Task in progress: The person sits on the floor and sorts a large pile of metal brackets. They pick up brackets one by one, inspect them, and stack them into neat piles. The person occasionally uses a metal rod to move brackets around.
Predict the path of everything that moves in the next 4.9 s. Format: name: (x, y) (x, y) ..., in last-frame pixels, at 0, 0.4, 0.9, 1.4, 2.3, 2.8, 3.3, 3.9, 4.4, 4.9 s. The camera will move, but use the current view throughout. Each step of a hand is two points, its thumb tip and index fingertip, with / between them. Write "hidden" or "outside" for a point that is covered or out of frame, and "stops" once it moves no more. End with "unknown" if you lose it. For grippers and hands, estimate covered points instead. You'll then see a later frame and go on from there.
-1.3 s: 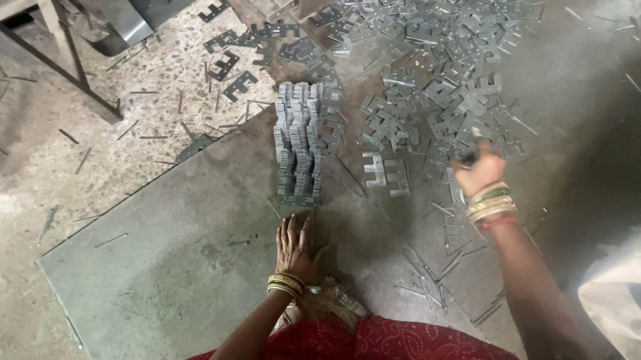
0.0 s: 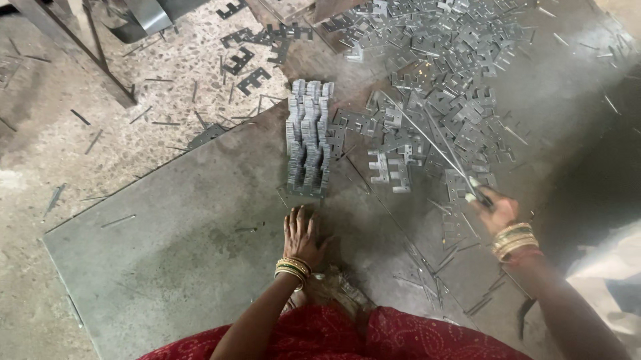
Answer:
long metal tongs: (447, 155) (423, 161) (420, 174) (466, 183) (511, 146) (485, 118) (479, 207) (555, 181) (475, 212) (429, 139)
loose heap of E-shaped metal brackets: (441, 118) (437, 122) (437, 125) (441, 128) (432, 140) (427, 133) (429, 154) (424, 166) (425, 169) (427, 162)
left hand: (332, 238)/(314, 210) (330, 237)/(312, 210) (331, 237)/(314, 209) (331, 237)/(313, 212) (323, 243)/(306, 216) (322, 246)/(304, 220) (328, 238)/(311, 213) (325, 240)/(309, 214) stops
right hand: (467, 199)/(474, 186) (457, 206)/(464, 191) (471, 216)/(472, 200) (520, 231)/(523, 225) (515, 179)/(529, 179) (473, 152)/(484, 152) (466, 263)/(476, 243) (536, 208)/(540, 216) (465, 248)/(475, 243) (424, 173)/(434, 161)

